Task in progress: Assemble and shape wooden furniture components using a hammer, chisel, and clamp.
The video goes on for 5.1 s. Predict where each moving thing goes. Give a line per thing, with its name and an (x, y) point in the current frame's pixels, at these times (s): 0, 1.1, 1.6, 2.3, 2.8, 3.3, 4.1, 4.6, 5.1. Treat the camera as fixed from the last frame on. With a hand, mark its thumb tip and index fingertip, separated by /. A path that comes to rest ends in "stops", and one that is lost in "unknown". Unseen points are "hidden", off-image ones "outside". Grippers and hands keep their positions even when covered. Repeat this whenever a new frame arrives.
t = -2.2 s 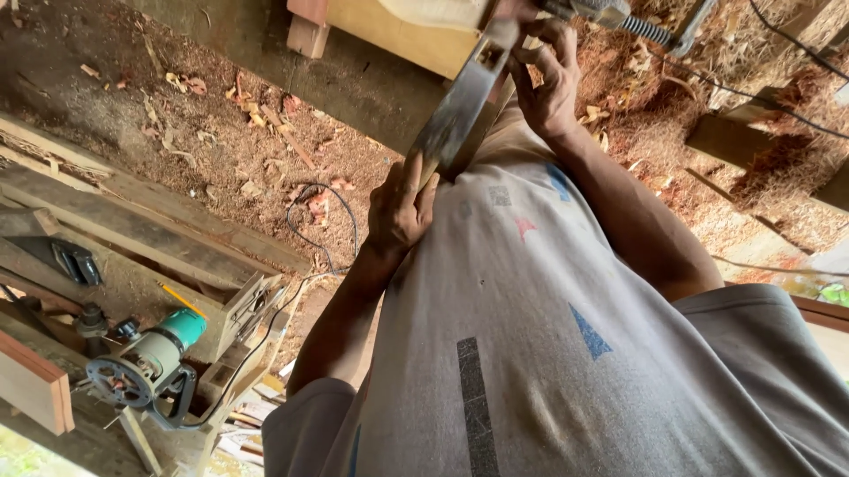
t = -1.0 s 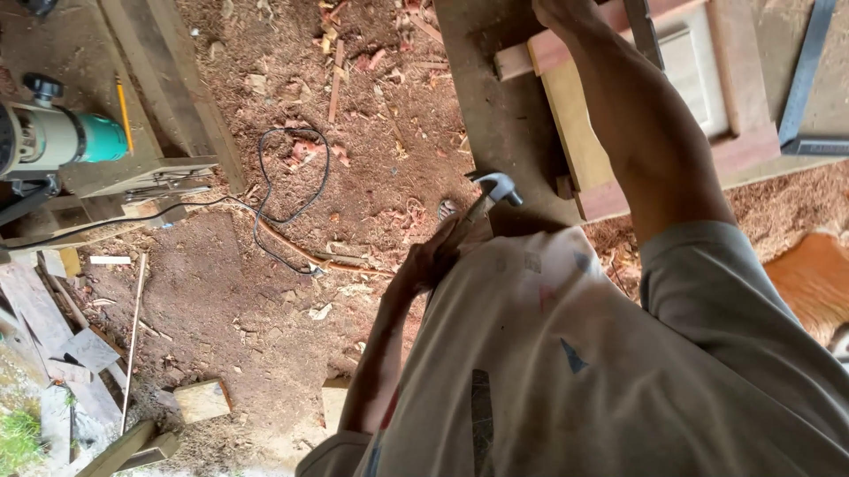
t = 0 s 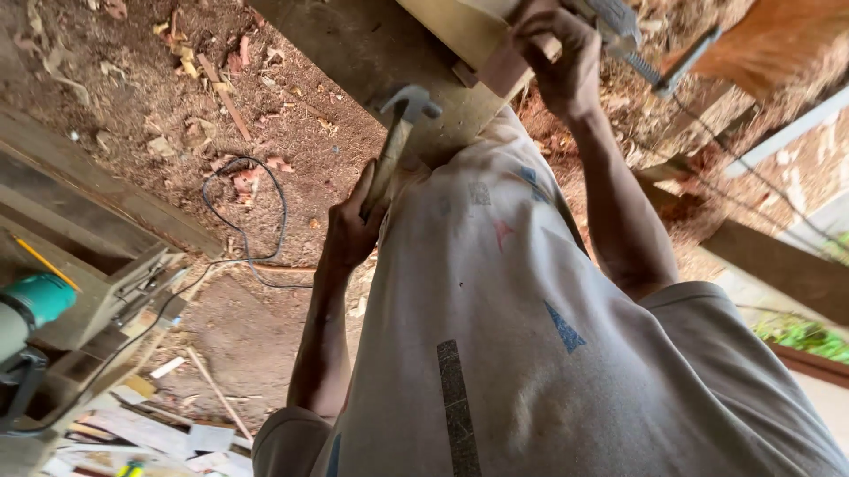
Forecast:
claw hammer with wooden handle: (391, 148) (466, 108) (474, 113) (469, 124) (458, 88) (469, 88) (430, 131) (393, 155) (386, 155)
left hand: (388, 197)/(370, 158) (436, 162)/(436, 120) (438, 160)/(444, 121) (433, 163)/(434, 124) (425, 147)/(424, 103) (433, 153)/(431, 111) (417, 177)/(406, 140) (398, 196)/(384, 165) (400, 196)/(384, 171)
right hand: (527, 36)/(516, 38) (510, 58)/(526, 43) (512, 66)/(554, 32) (528, 78)/(538, 73) (529, 76)/(539, 68) (533, 74)/(540, 70) (532, 58)/(537, 58) unknown

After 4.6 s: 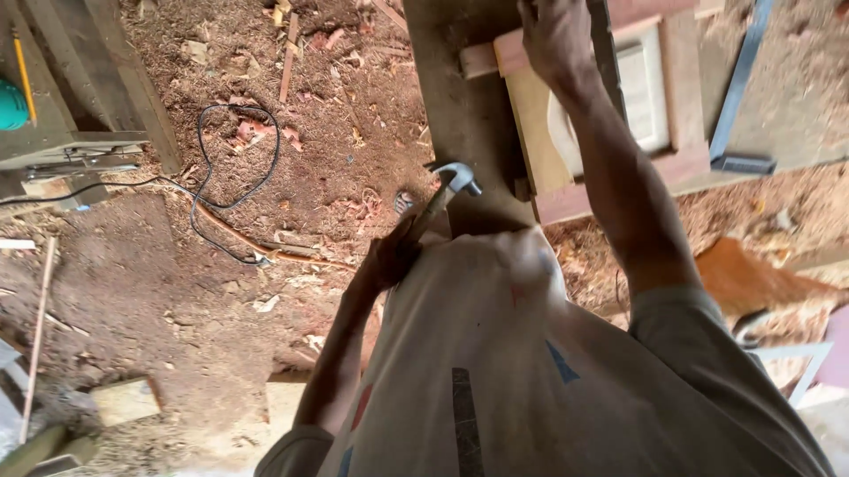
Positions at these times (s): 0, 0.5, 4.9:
claw hammer with wooden handle: (432, 209) (431, 208) (682, 63)
left hand: (415, 242)/(422, 212) (422, 244)/(420, 217) (691, 127)/(664, 110)

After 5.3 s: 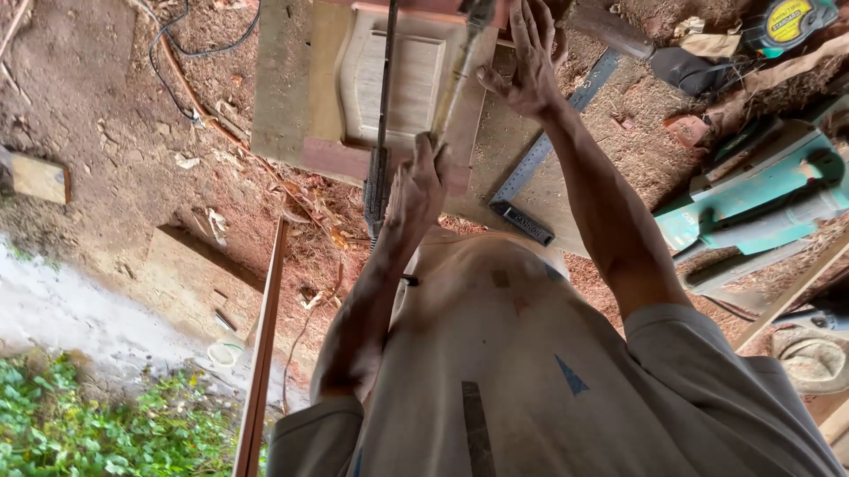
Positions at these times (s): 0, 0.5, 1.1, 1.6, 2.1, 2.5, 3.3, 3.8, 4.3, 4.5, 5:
claw hammer with wooden handle: (455, 82) (454, 63) (450, 71) (458, 75) (434, 75) (456, 79) (450, 95) (443, 94) (364, 148) (293, 140) (270, 139)
small wooden panel door with pink rails: (398, 82) (398, 82) (398, 82) (398, 82) (398, 82) (398, 82) (398, 82) (398, 82) (398, 82) (398, 82) (403, 100)
left hand: (444, 155)/(436, 145) (453, 148)/(445, 138) (455, 148)/(439, 129) (462, 149)/(447, 141) (457, 158)/(444, 130) (471, 179)/(460, 141) (467, 162)/(458, 138) (473, 149)/(464, 126) (411, 175)/(381, 141) (351, 165)/(321, 146) (306, 152)/(309, 154)
right hand: (476, 76)/(513, 5) (481, 71)/outside (482, 74)/outside (484, 73)/outside outside outside outside (574, 98)/(577, 78) (524, 186)/(528, 177) (497, 199)/(502, 198) (477, 165)/(481, 187)

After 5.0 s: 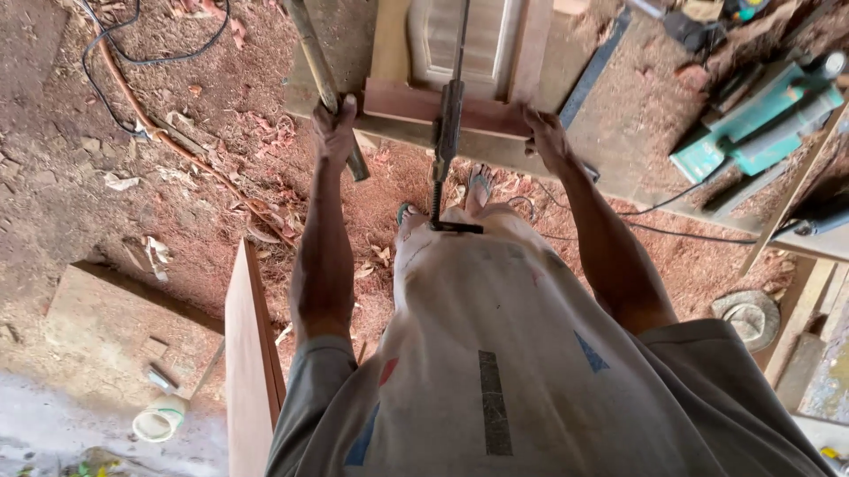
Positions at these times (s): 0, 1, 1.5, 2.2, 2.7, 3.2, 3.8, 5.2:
claw hammer with wooden handle: (320, 69) (342, 62) (342, 62) (342, 62) (342, 62) (342, 62) (342, 62) (326, 55)
long metal bar clamp: (460, 46) (460, 46) outside (528, 55) (501, 51) (475, 70) (469, 70) (462, 79)
small wooden panel door with pink rails: (460, 33) (473, 29) (478, 18) (489, 49) (477, 60) stops
left hand: (349, 93)/(344, 102) (398, 101)/(375, 102) (466, 125)/(456, 127) (466, 117)/(459, 119) (454, 132)/(448, 130) (454, 134)/(448, 123) (456, 130)/(451, 122) (333, 101)/(318, 63)
right hand: (526, 101)/(524, 128) (472, 143)/(491, 120) (474, 123)/(486, 115) (522, 122)/(535, 113) (558, 133)/(559, 122) (562, 93)/(561, 87) (559, 78)/(565, 74) (538, 86)/(530, 85)

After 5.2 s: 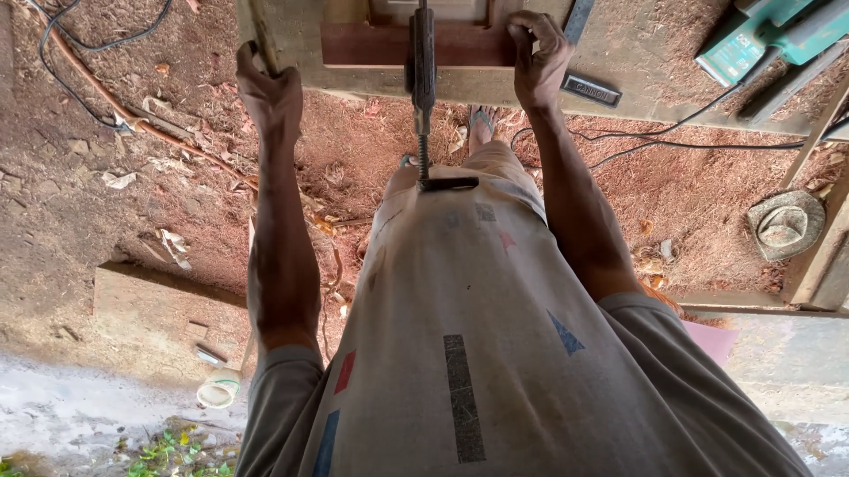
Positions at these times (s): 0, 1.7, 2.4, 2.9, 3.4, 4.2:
claw hammer with wooden handle: (264, 33) (478, 83) (498, 68) (472, 85) (464, 92) (499, 59)
left hand: (289, 82)/(261, 40) (442, 164)/(433, 118) (452, 167)/(442, 123) (447, 175)/(423, 137) (437, 170)/(420, 137) (458, 148)/(452, 100)
right hand: (518, 21)/(508, 22) (502, 33)/(526, 22) (524, 57)/(520, 39) (528, 57)/(523, 36) (523, 55)/(521, 37) (528, 63)/(528, 57)

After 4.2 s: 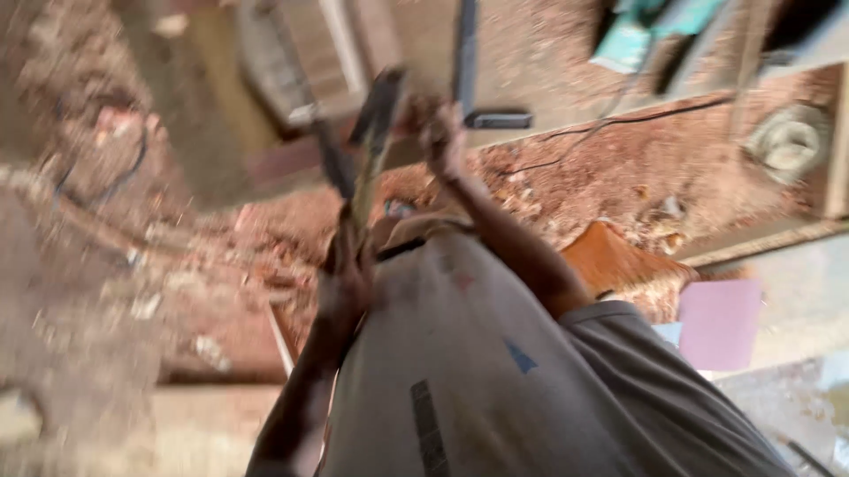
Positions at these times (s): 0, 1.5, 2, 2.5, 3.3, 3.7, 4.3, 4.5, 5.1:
claw hammer with wooden handle: (370, 159) (190, 172) (211, 184) stops
long metal bar clamp: (318, 126) (318, 126) (318, 126) (117, 98) outside outside outside (123, 17) outside
left hand: (374, 236)/(349, 203) (240, 218)/(202, 198) (338, 238)/(324, 223) (379, 250)/(382, 250) (347, 273)/(346, 281) (323, 162)/(312, 179) (324, 164)/(342, 188) (295, 187)/(306, 209) (247, 354)/(172, 328)
right hand: (425, 122)/(423, 117) (406, 128)/(375, 113) (389, 131)/(368, 109) (347, 207)/(358, 202) (354, 216)/(356, 208) (369, 204)/(361, 210) outside outside outside

